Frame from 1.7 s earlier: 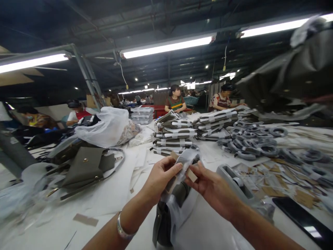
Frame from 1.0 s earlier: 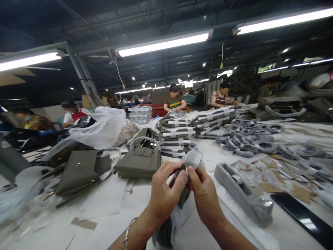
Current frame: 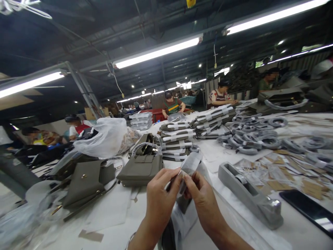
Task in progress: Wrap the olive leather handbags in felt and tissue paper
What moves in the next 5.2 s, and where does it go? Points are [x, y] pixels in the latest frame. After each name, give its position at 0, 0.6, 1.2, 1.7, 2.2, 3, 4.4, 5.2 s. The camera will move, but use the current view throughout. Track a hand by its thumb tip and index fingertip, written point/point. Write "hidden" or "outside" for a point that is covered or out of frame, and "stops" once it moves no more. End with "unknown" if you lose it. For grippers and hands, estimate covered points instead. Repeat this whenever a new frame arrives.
olive handbag wrapped in white tissue: [181, 207] [192, 203] [186, 197] [186, 195] [186, 194] [185, 201] [197, 196] [184, 203]
small paper strip: [183, 174] [180, 177] [178, 180] [176, 178] [174, 177] [184, 174] [200, 192] [187, 177]
piece of clear tape: hidden hidden hidden hidden [279, 214] [199, 187] hidden [197, 184]
left hand: [179, 176]/[183, 171] [186, 189]/[183, 171] [185, 176]/[177, 171] unknown
right hand: [185, 173]/[186, 183] [182, 177]/[184, 180] [224, 175]/[220, 169] [259, 184]/[259, 195] [282, 208]/[278, 215] [203, 189]/[200, 195] [200, 185]/[198, 183] [202, 184]/[195, 177]

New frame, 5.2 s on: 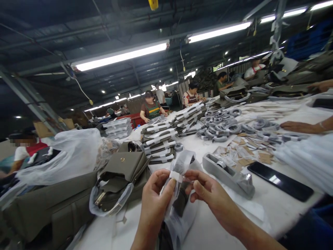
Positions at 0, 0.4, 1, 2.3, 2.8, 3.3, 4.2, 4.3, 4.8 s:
olive handbag wrapped in white tissue: [178, 205] [179, 205] [182, 208] [172, 215] [174, 207] stops
small hang tag on string: hidden hidden hidden hidden hidden [219, 131] [207, 159] [206, 167] [208, 167]
right hand: [191, 180]/[183, 175] [188, 181]/[187, 190] [182, 181]/[186, 189] [183, 186]/[179, 186] [221, 155]/[220, 154] [217, 130]/[217, 133] [204, 164]/[196, 149] [206, 164]/[197, 154] [217, 173]/[211, 154]

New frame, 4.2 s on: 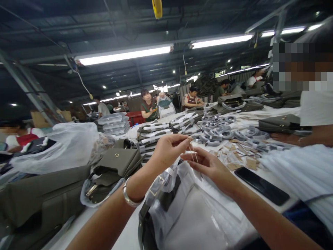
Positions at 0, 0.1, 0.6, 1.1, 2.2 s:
olive handbag wrapped in white tissue: [164, 207] [164, 207] [164, 207] [164, 207] [171, 210]
small hang tag on string: [193, 158] [191, 165] [193, 166] [194, 180] [146, 202]
left hand: [194, 140]/[194, 143] [191, 139]/[192, 142] [189, 145]/[190, 138] [190, 152]/[193, 143] [144, 193]/[145, 201]
right hand: [189, 162]/[185, 149] [191, 162]/[185, 154] [202, 172]/[198, 155] [196, 170]/[190, 165] [158, 210]/[157, 198]

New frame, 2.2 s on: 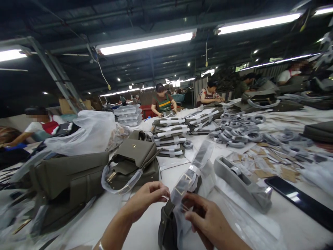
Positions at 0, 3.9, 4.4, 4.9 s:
olive leather handbag with gold clasp: [133, 154] [133, 154] [136, 154] [142, 148]
right hand: [183, 211]/[179, 197] [202, 188]/[193, 184] unknown

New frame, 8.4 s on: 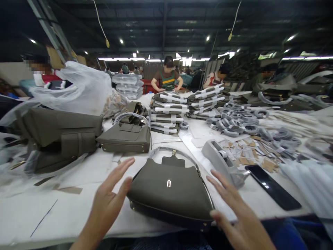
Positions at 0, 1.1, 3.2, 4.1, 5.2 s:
olive leather handbag with gold clasp: [170, 191] [172, 185] [177, 182] [173, 193] [172, 189]
white tissue sheet: hidden hidden [137, 142] [167, 176] [167, 190]
right hand: [205, 210]/[206, 181] [188, 207]/[179, 192] [149, 135]/[150, 137] [191, 181]/[175, 173] [193, 215]/[175, 203]

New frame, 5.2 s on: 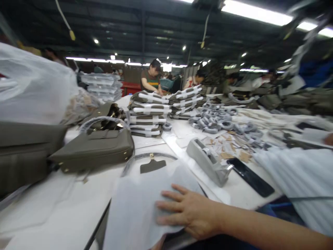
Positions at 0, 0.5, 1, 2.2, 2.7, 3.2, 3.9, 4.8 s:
olive leather handbag with gold clasp: [153, 215] [153, 215] [153, 215] [153, 215] [153, 215] [153, 215] [155, 192] [157, 197]
white tissue sheet: [148, 207] [168, 185] [153, 198] [157, 202] [158, 193] [155, 179] [153, 175] [154, 182]
right hand: [181, 232]/[159, 223] [175, 213]/[163, 211] [166, 212]/[155, 202] [173, 222]/[158, 202] [171, 211]/[162, 194] [167, 180]/[164, 176] [165, 169]/[165, 171] [164, 175]/[163, 173]

